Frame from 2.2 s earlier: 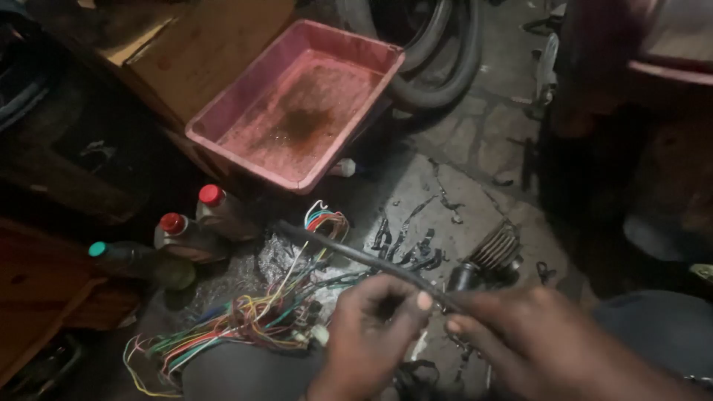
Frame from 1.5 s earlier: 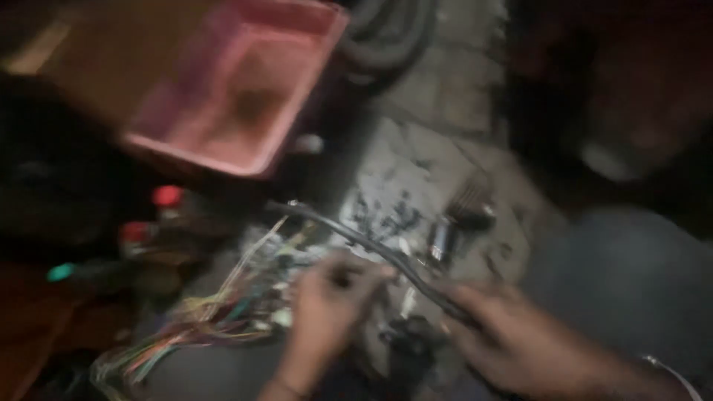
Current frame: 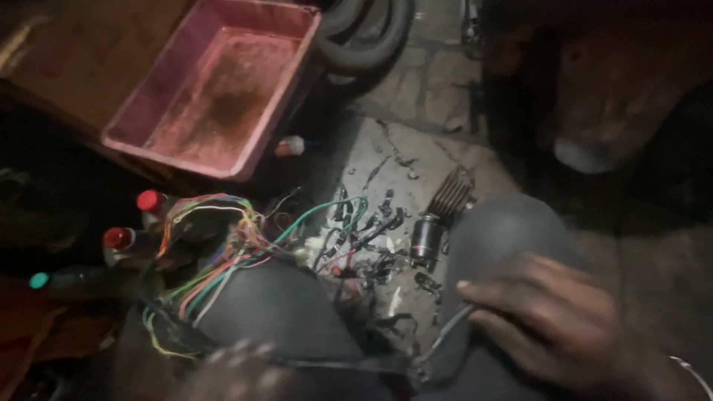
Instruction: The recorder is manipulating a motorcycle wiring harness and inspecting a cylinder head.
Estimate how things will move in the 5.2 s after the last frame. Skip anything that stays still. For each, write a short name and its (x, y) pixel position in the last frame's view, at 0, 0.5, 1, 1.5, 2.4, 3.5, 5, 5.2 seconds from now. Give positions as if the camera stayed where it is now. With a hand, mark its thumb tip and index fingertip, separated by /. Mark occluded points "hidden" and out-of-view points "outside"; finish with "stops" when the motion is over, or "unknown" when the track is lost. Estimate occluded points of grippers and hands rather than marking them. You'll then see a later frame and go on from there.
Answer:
wiring harness with black sleeve and colored wires: (295, 362) (409, 325) (323, 334) (271, 293) (351, 312) (418, 318) (438, 302) (432, 293)
right hand: (477, 326)/(468, 286) (549, 351)/(531, 308) (584, 281)/(575, 248) unknown

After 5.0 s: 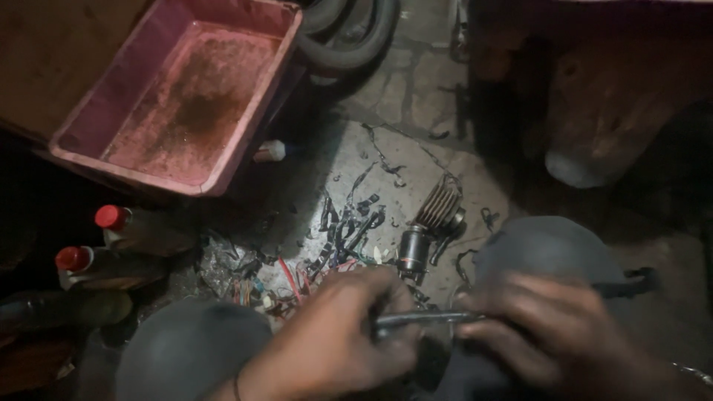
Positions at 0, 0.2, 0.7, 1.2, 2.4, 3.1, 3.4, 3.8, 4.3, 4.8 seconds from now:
wiring harness with black sleeve and colored wires: (429, 317) (423, 308) (423, 297) (409, 297) (397, 306) (398, 306) (389, 294) (376, 295) (442, 380) (400, 332)
left hand: (412, 340)/(396, 324) (405, 336)/(387, 318) (395, 300)/(395, 305) (384, 297)/(368, 326) (382, 299)/(381, 326) (390, 302)/(384, 324) (375, 283)/(377, 323) (352, 275)/(359, 324) outside/(391, 379) (376, 334)/(367, 340)
right hand: (475, 335)/(470, 312) (464, 333)/(452, 303) (457, 312)/(443, 300) (446, 308)/(423, 285) (431, 329)/(411, 277) (431, 346)/(407, 304) (425, 329)/(405, 301) (402, 318)/(393, 304) (491, 324)/(471, 318) (430, 361)/(421, 339)

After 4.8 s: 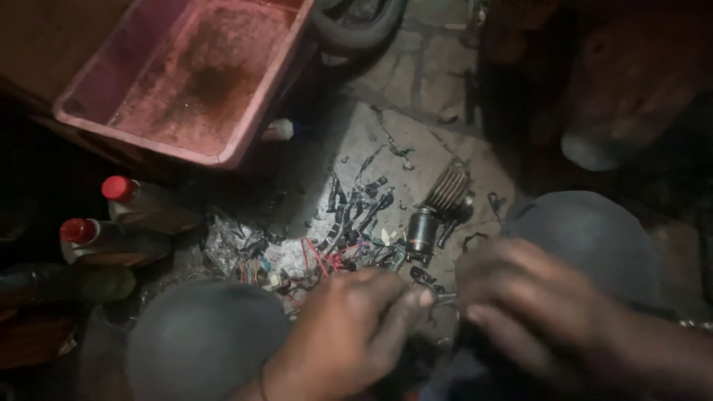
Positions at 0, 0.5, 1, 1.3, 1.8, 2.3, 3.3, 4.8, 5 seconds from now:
wiring harness with black sleeve and colored wires: (444, 299) (439, 302) (451, 333) (444, 304) (442, 281) (437, 295) (439, 279) (446, 324) (434, 310)
left hand: (422, 299)/(409, 307) (411, 295)/(402, 318) (433, 351)/(406, 333) (414, 313)/(391, 314) (406, 287)/(386, 289) (420, 306)/(390, 299) (413, 283)/(396, 300) (430, 340)/(405, 321) (430, 346)/(410, 299)
right hand: (476, 326)/(464, 305) (512, 352)/(508, 321) (467, 321)/(470, 331) (482, 296)/(485, 303) (534, 366)/(512, 331) (473, 303)/(458, 291) (469, 306)/(442, 252) (472, 318)/(477, 334) (470, 306)/(472, 303)

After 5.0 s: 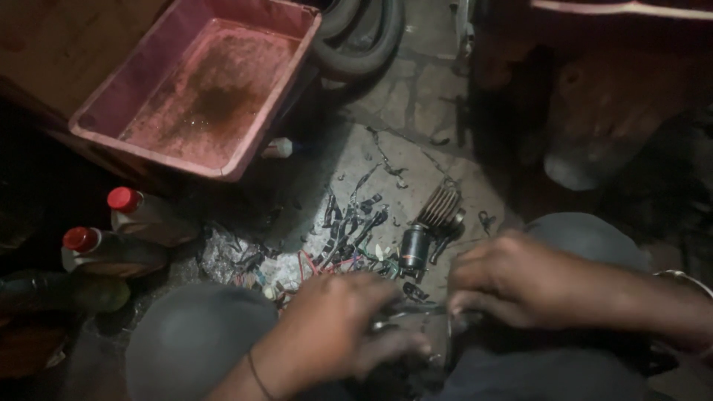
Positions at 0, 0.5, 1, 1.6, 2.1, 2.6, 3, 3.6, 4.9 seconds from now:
wiring harness with black sleeve and colored wires: (423, 311) (441, 297) (437, 277) (414, 249) (466, 338) (461, 325) (465, 339) (454, 318) (449, 319)
left hand: (419, 342)/(401, 299) (428, 314)/(427, 294) (409, 266)/(401, 269) (389, 263)/(396, 253) (417, 372)/(427, 353) (428, 353)/(437, 325) (429, 370)/(436, 357) (425, 330)/(422, 321) (440, 306)/(426, 309)
right hand: (457, 308)/(459, 306) (489, 330)/(476, 306) (465, 335)/(454, 312) (518, 347)/(510, 321) (492, 343)/(467, 329) (488, 341)/(478, 313) (482, 360)/(460, 334) (479, 336)/(478, 305) (462, 337)/(462, 315)

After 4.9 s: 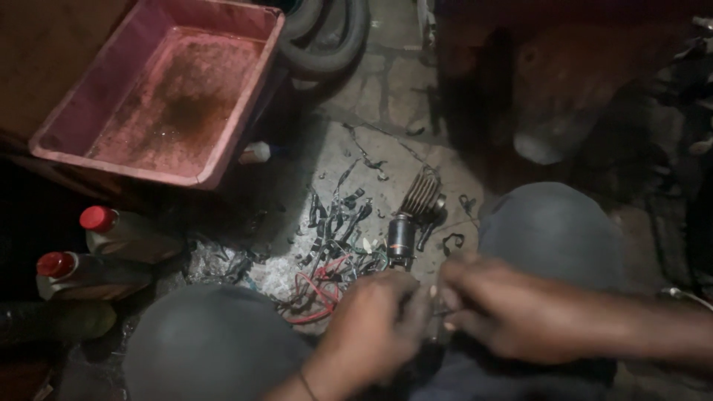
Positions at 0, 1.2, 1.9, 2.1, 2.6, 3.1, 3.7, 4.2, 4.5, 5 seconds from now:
wiring harness with black sleeve and colored wires: (439, 309) (433, 305) (439, 290) (436, 292) (431, 288) (451, 292) (451, 286) (450, 278) (446, 248) (441, 214)
left hand: (428, 296)/(415, 300) (425, 304)/(416, 296) (426, 295)/(426, 280) (424, 296)/(424, 284) (419, 278)/(418, 293) (444, 302)/(450, 286) (435, 294)/(426, 291) (437, 280)/(432, 276) (432, 280)/(435, 240) (426, 249)/(429, 192)
right hand: (453, 325)/(451, 304) (446, 316)/(447, 288) (459, 319)/(445, 280) (470, 316)/(448, 283) (464, 317)/(444, 290) (479, 301)/(457, 288) (468, 289)/(465, 275) (468, 298)/(462, 265) (475, 281)/(463, 230) (455, 240)/(447, 232)

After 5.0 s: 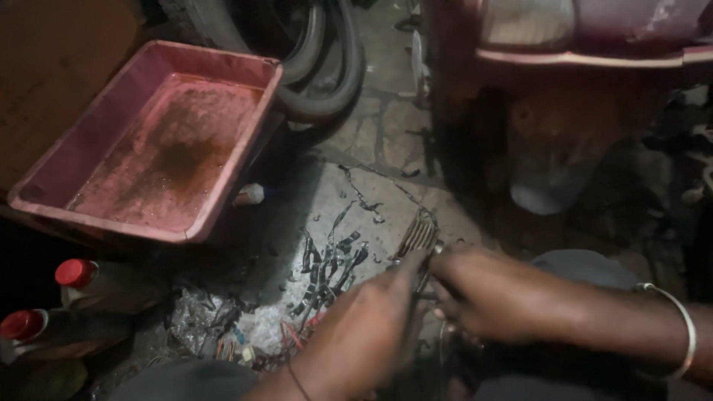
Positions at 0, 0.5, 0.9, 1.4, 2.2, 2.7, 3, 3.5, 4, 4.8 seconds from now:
wiring harness with black sleeve and colored wires: (427, 273) (389, 271) (391, 272) (371, 278) (448, 355) (422, 329) (402, 326) (421, 363) (418, 368) (408, 327)
left hand: (411, 312)/(414, 250) (373, 273)/(373, 264) (380, 289)/(382, 276) (386, 295)/(382, 285) (399, 360)/(391, 343) (393, 336)/(385, 328) (384, 338)/(371, 326) (404, 390)/(380, 362) (396, 394)/(370, 373) (370, 331)/(359, 345)
right hand: (442, 300)/(434, 289) (408, 285)/(399, 253) (419, 292)/(402, 272) (404, 303)/(393, 296) (440, 337)/(433, 345) (460, 382)/(448, 371) outside/(432, 370) (423, 326)/(399, 361) (404, 343)/(406, 368) (449, 393)/(433, 382)

